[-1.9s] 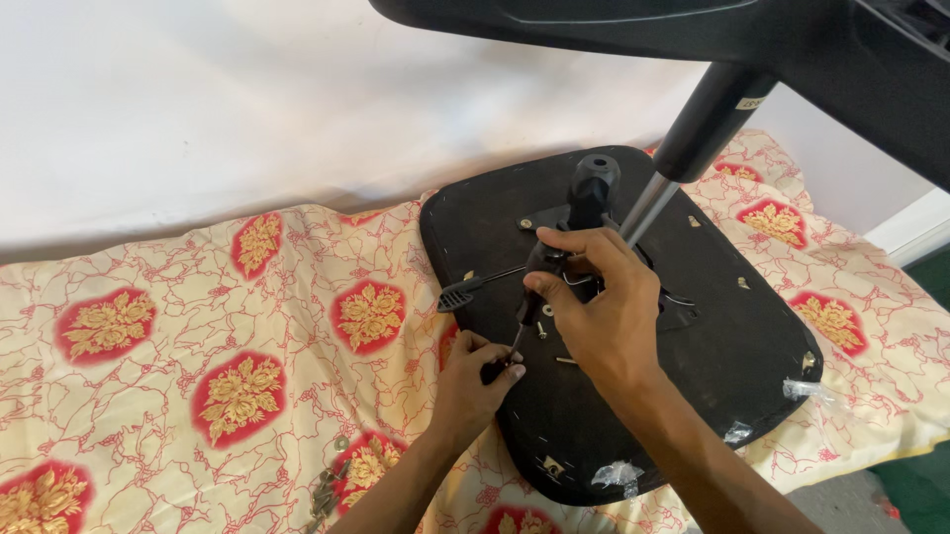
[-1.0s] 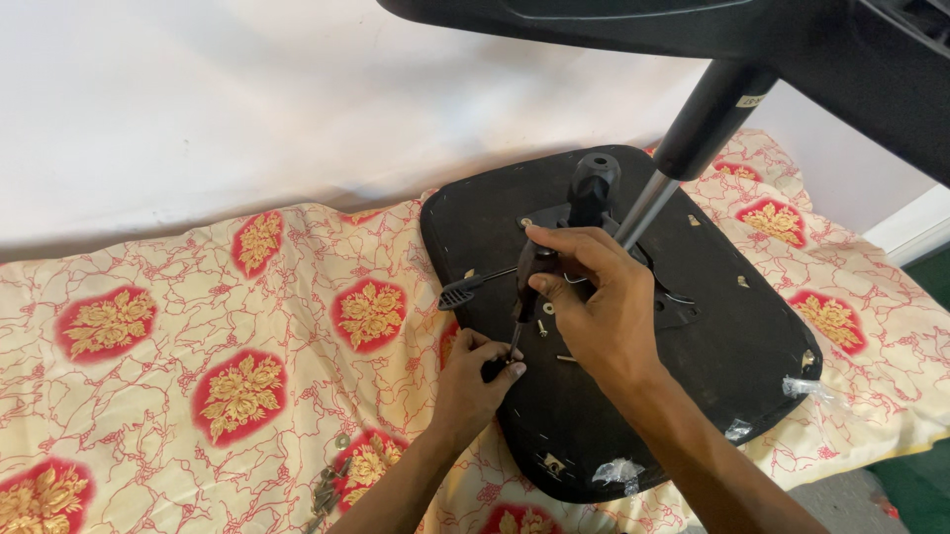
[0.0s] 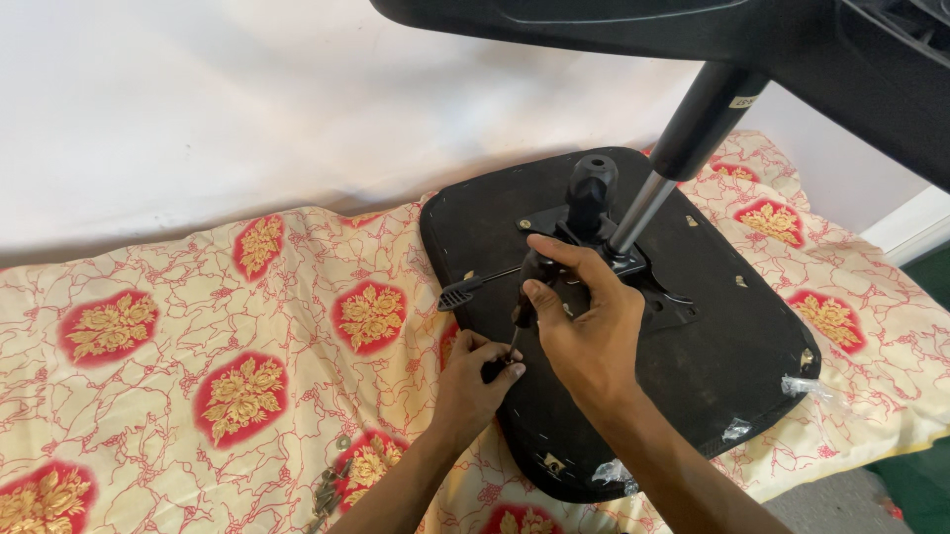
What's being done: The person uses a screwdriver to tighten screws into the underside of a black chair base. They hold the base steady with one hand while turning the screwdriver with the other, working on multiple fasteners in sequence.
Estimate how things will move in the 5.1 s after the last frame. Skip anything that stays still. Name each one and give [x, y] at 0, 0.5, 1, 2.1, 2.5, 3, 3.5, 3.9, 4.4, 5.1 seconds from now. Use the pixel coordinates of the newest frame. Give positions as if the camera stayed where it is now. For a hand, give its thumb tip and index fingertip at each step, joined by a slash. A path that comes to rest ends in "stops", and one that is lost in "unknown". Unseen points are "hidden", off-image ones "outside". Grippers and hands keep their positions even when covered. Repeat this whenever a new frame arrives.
black-handled screwdriver: [528, 297] [539, 291] [540, 291] [538, 292] [538, 291] [538, 290] [534, 288] [531, 288] [533, 285] [546, 288]
right hand: [527, 283]/[535, 242] [536, 274]/[553, 236] [525, 278]/[553, 244] [526, 273]/[552, 235] [543, 271]/[558, 230] [522, 278]/[554, 232] [546, 275]/[555, 225] [519, 269]/[552, 233] [531, 271]/[548, 226] [560, 270]/[566, 220]

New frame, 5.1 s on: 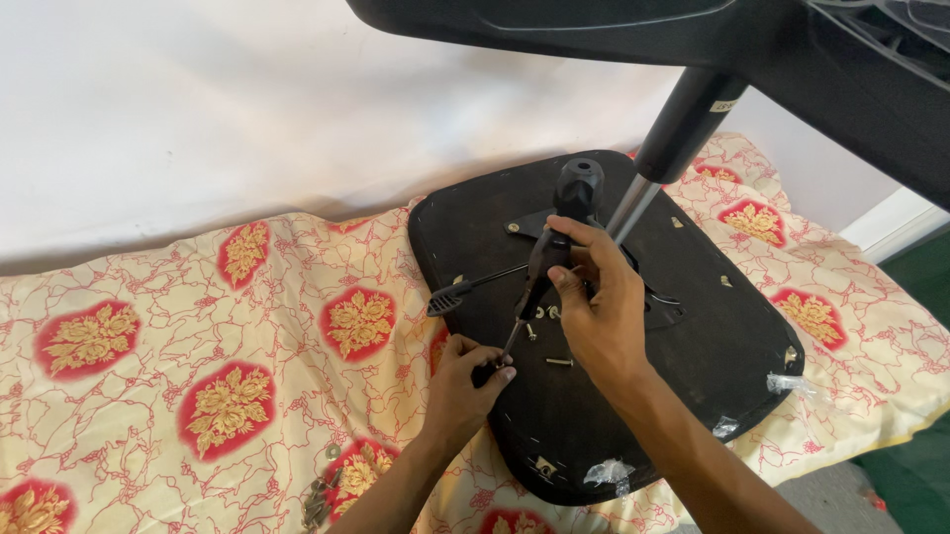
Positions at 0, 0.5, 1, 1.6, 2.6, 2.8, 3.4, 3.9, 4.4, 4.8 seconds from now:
black-handled screwdriver: [534, 289] [522, 290] stops
right hand: [548, 271]/[552, 222] [503, 272]/[526, 230] [509, 281]/[521, 238] [515, 275]/[520, 236] [522, 275]/[531, 234] [493, 284]/[520, 242] [521, 273]/[521, 230] [510, 274]/[523, 229] [503, 280]/[516, 233] [512, 273]/[515, 228]

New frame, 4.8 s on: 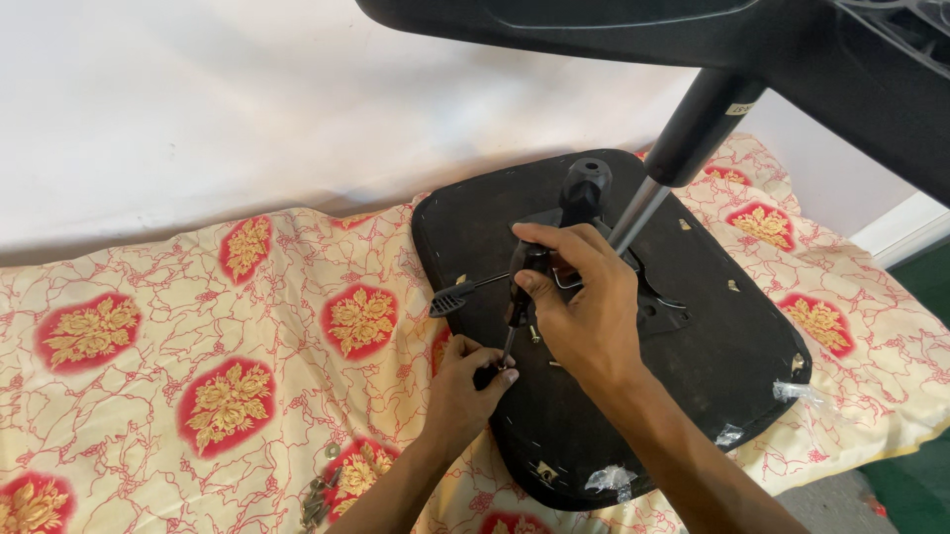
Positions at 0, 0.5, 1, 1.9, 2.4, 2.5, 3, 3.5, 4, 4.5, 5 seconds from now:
right hand: [517, 274]/[521, 228] [498, 289]/[537, 234] [511, 283]/[526, 240] [517, 287]/[527, 239] [499, 297]/[533, 236] [505, 291]/[536, 236] [530, 282]/[536, 227] [515, 276]/[521, 229] [494, 283]/[506, 238] [516, 274]/[526, 227] [514, 277]/[528, 225]

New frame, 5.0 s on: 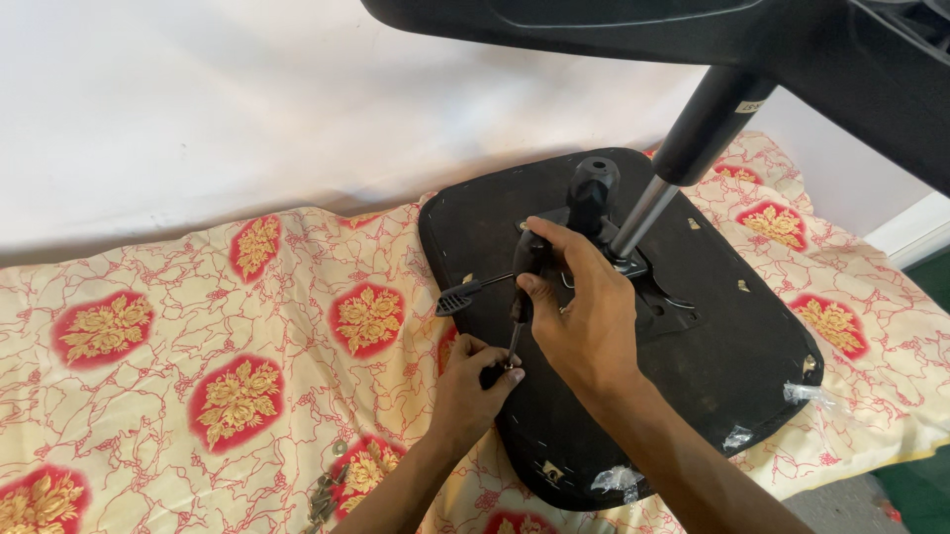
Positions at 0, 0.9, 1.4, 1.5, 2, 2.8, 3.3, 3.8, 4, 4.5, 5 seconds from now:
right hand: [521, 275]/[535, 224] [514, 284]/[528, 227] [527, 277]/[529, 226] [527, 277]/[529, 226] [518, 278]/[544, 231] [520, 270]/[531, 221] [481, 302]/[501, 243] [514, 280]/[517, 230] [502, 293]/[507, 241] [519, 272]/[524, 223] [508, 278]/[533, 222]

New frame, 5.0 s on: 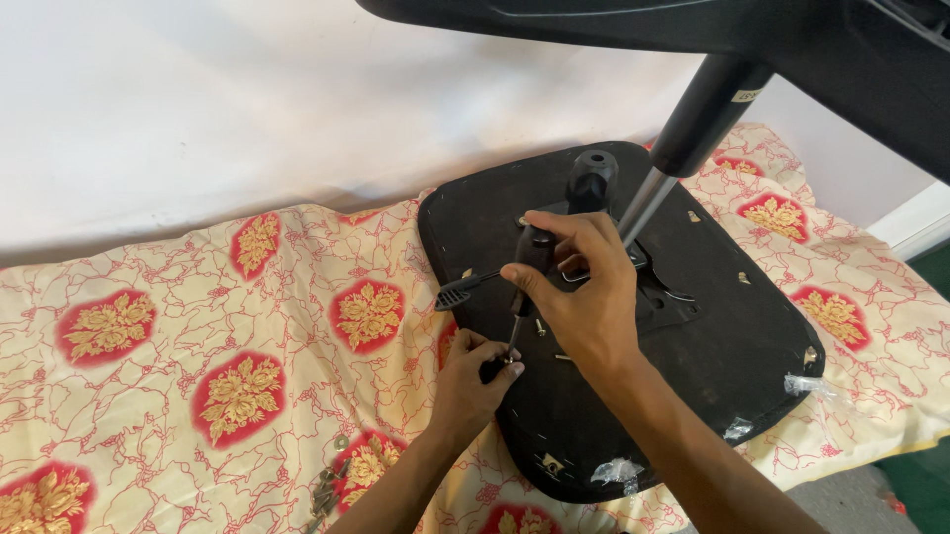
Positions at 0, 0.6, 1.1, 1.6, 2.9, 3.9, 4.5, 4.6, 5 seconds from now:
right hand: [505, 273]/[530, 217] [531, 269]/[531, 213] [523, 264]/[541, 214] [512, 275]/[535, 218] [535, 264]/[538, 220] [519, 270]/[536, 223] [535, 267]/[542, 214] [522, 271]/[539, 217] [528, 257]/[537, 212]

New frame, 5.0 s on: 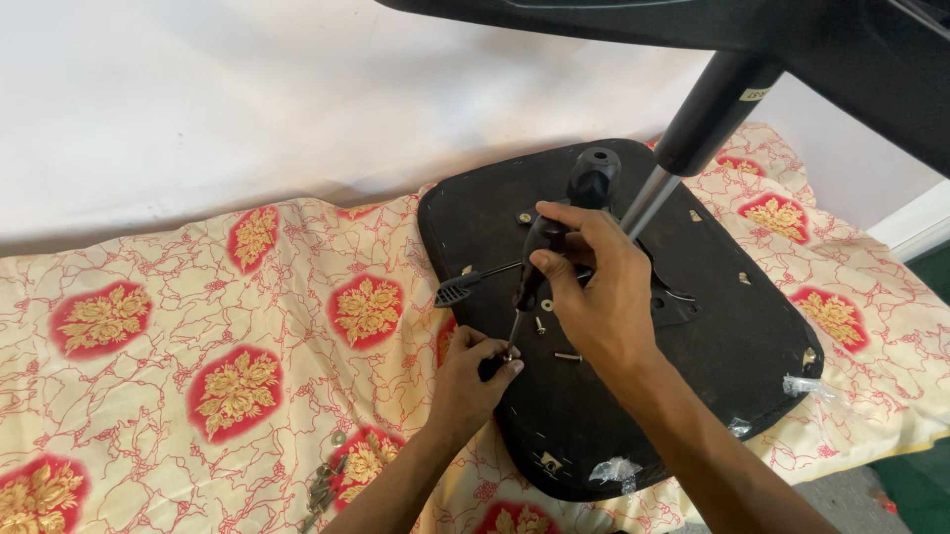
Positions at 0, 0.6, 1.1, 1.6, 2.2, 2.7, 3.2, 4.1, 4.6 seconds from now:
right hand: [532, 253]/[541, 207] [512, 264]/[536, 213] [548, 257]/[548, 209] [536, 254]/[528, 209] [546, 256]/[574, 186] [519, 257]/[551, 222] [501, 264]/[524, 218] [508, 256]/[528, 227] [531, 257]/[548, 227]

